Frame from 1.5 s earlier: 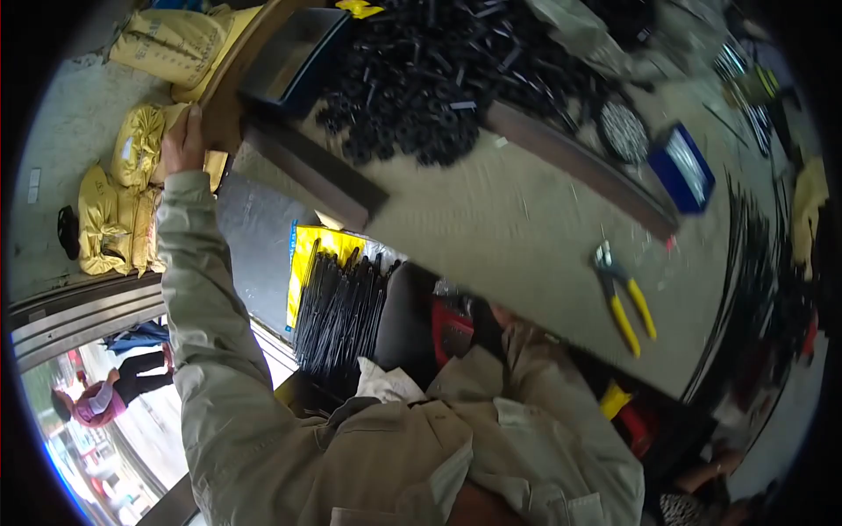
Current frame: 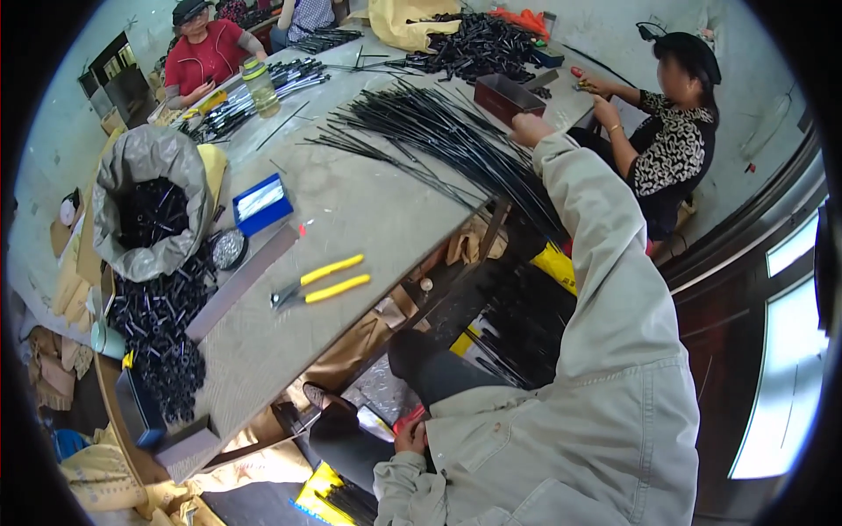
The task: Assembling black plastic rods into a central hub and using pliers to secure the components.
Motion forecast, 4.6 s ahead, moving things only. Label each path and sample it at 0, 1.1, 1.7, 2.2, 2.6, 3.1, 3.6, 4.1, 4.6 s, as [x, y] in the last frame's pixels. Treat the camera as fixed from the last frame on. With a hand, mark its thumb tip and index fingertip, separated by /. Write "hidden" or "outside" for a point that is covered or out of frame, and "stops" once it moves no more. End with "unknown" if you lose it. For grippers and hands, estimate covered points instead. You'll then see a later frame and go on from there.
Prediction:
bundle of black umbrella ribs: hidden [421, 125] outside [354, 59] [277, 193] [221, 363] [188, 367] [201, 322] [213, 299]
single black umbrella rib: hidden hidden hidden hidden hidden [249, 308] [357, 255] [387, 179] hidden
left hand: [423, 426]/[420, 419] [425, 410]/[425, 405] [422, 403]/[424, 401] [403, 416]/[402, 410] [289, 236]/[272, 209] [146, 328]/[165, 284] [133, 325]/[152, 296] [192, 303]/[198, 268] [202, 280]/[203, 246]
right hand: [511, 135]/[516, 130] [436, 136]/[445, 130] outside/[409, 8] [337, 102]/[345, 108] [240, 200]/[254, 191] [306, 404]/[286, 402] [269, 135]/[260, 166] [292, 73]/[297, 76] [371, 157]/[370, 132]

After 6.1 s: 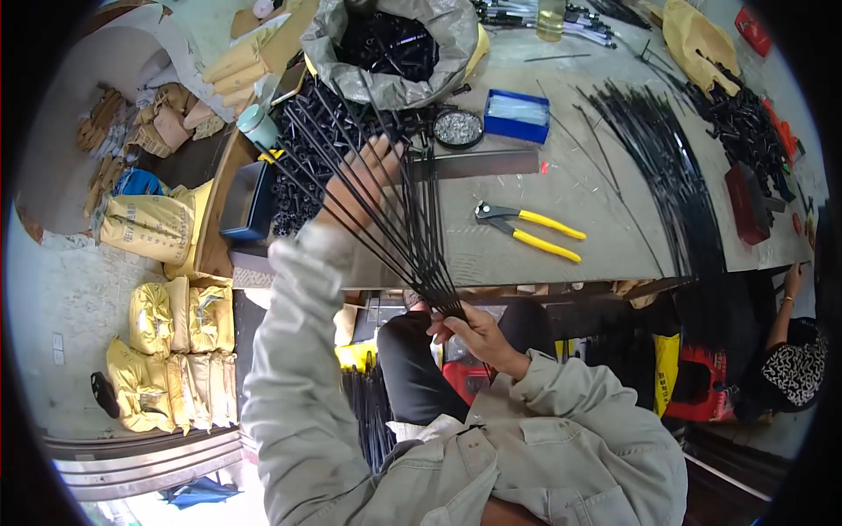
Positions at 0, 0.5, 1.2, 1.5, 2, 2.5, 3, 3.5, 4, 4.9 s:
bundle of black umbrella ribs: [414, 250] [435, 235] [436, 248] [435, 245] [433, 245] [432, 252] [433, 254] [438, 259] [438, 253] [436, 263]
thin silver wire: hidden hidden hidden hidden [485, 102] [441, 147] [435, 148] [444, 148] [440, 148] [437, 155]
left hand: [385, 184]/[397, 146] [449, 301]/[452, 240] [440, 287]/[451, 234] [431, 286]/[453, 236] [436, 283]/[446, 229] [435, 279]/[445, 228] [442, 285]/[444, 228] [451, 296]/[448, 231] [453, 295]/[450, 232] [455, 309]/[450, 242]
right hand: [448, 322]/[435, 318] [474, 300]/[470, 285] [525, 108]/[521, 101] [521, 106]/[520, 101] [500, 103]/[498, 98] [466, 149]/[460, 148] [460, 151]/[453, 149] [462, 149]/[462, 148] [456, 149]/[455, 141] [521, 98]/[521, 99]

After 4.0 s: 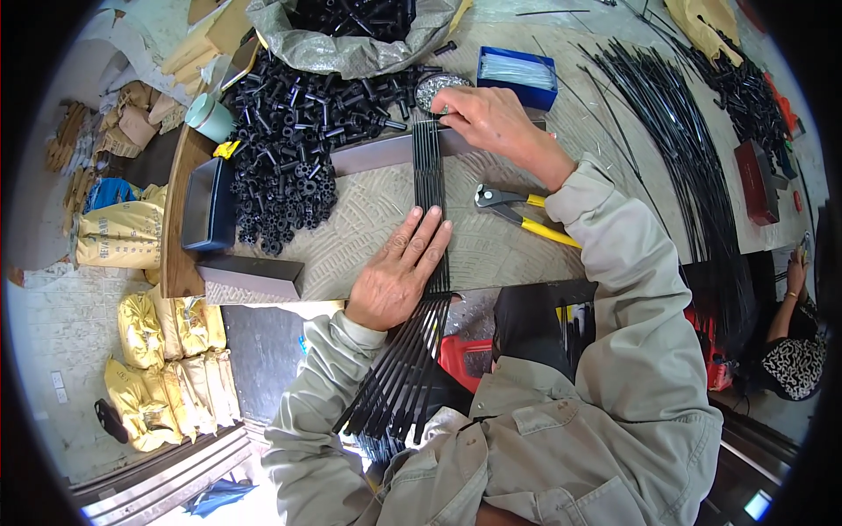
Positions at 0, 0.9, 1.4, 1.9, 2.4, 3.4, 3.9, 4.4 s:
bundle of black umbrella ribs: [434, 250] [433, 264] [433, 269] [433, 271] [434, 270] [436, 268] [439, 251] [442, 241]
thin silver wire: hidden [514, 51] [442, 125] [435, 128] [434, 129] [421, 126] [413, 120] [413, 120]
left hand: [455, 296]/[447, 224] [459, 315]/[448, 237] stops
right hand: [446, 119]/[445, 109] [522, 55]/[521, 57] [468, 119]/[459, 119] [465, 120]/[459, 121] [465, 121]/[457, 121] [440, 121]/[436, 119] [494, 73]/[494, 70] [528, 48]/[528, 45]

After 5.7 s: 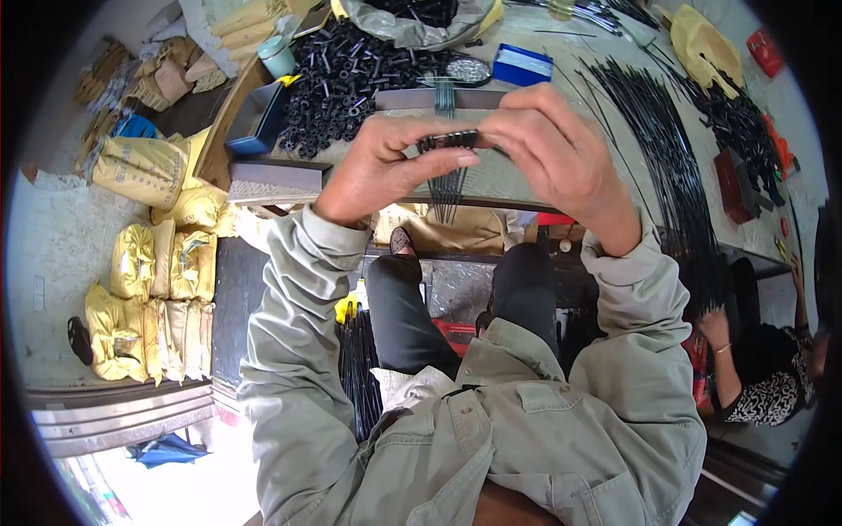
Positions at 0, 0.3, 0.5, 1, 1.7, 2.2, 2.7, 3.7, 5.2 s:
bundle of black umbrella ribs: [446, 158] [444, 158] [441, 162] [587, 346] [448, 258] [449, 328] [443, 301] [437, 302] [487, 358]
thin silver wire: [445, 85] [445, 85] [445, 85] hidden hidden hidden [418, 271] [422, 239] [487, 289]
thin silver wire: [445, 80] [445, 80] [445, 80] hidden hidden hidden hidden [422, 244] [461, 282]
short black plastic hub: hidden hidden hidden hidden hidden hidden hidden [431, 76] [476, 249]
left hand: [463, 160]/[474, 131] [460, 186]/[467, 142] [463, 205]/[473, 157] [510, 289]/[498, 255] [455, 315]/[457, 295] [460, 322]/[459, 312] [437, 277]/[454, 285] [434, 245]/[448, 259] [476, 297]/[473, 290]
right hand: [501, 133]/[486, 116] [475, 145]/[459, 122] [465, 167]/[452, 154] unknown

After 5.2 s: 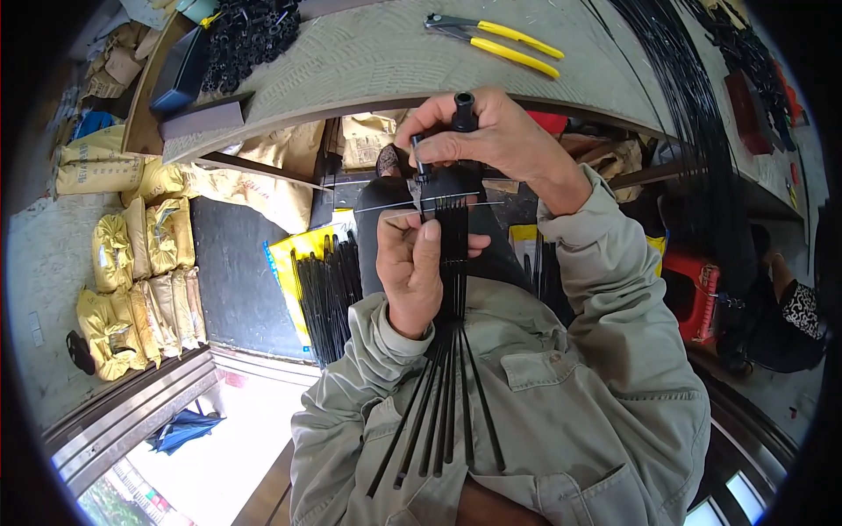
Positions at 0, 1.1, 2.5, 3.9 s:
bundle of black umbrella ribs: [451, 302] [432, 299] [427, 296] [436, 294]
thin silver wire: [445, 208] [402, 193] [413, 198] [405, 209]
thin silver wire: [418, 201] [396, 186] [413, 188] [404, 198]
short black plastic hub: [421, 155] [382, 179] [375, 192] [370, 205]
long black plastic runner sleeve: [464, 112] [492, 168] [476, 202] [445, 227]
left hand: [429, 220]/[427, 210] [396, 211]/[384, 191] [395, 220]/[373, 195] [366, 237]/[370, 208]
right hand: [422, 158]/[405, 144] [445, 170]/[433, 160] [441, 197]/[441, 169] [398, 243]/[398, 225]

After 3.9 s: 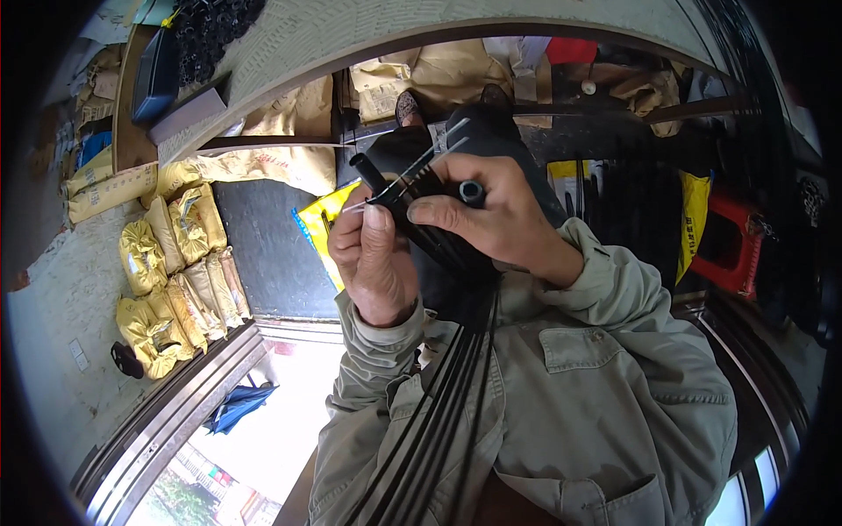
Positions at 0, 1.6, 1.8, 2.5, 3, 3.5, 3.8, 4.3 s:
bundle of black umbrella ribs: [467, 276] [448, 301] [445, 301] [445, 303] [435, 296] [439, 289] [442, 286] [453, 300]
thin silver wire: [418, 178] [451, 170] [453, 173] [431, 184] [394, 186] [369, 200] [362, 207] [374, 220]
thin silver wire: [414, 164] [449, 164] [450, 167] [426, 180] [391, 176] [366, 193] [358, 203] [363, 212]
short black plastic hub: [374, 179] [417, 167] [418, 170] [413, 176] [376, 187] [340, 217] [337, 223] [347, 242]
long black plastic runner sleeve: [470, 193] [380, 130] [380, 132] [376, 143] [346, 146] [302, 185] [296, 193] [296, 210]
left hand: [375, 219]/[376, 180] [417, 193]/[405, 156] [416, 195]/[406, 155] [412, 201]/[403, 159] [372, 215]/[368, 173] [327, 240]/[344, 195] [328, 243]/[347, 186] [327, 267]/[347, 198]
right hand: [413, 221]/[413, 198] [401, 145]/[323, 92] [404, 147]/[322, 99] [403, 161]/[318, 115] [396, 206]/[400, 89] [374, 224]/[385, 222] [371, 234]/[376, 230] [378, 252]/[368, 252]

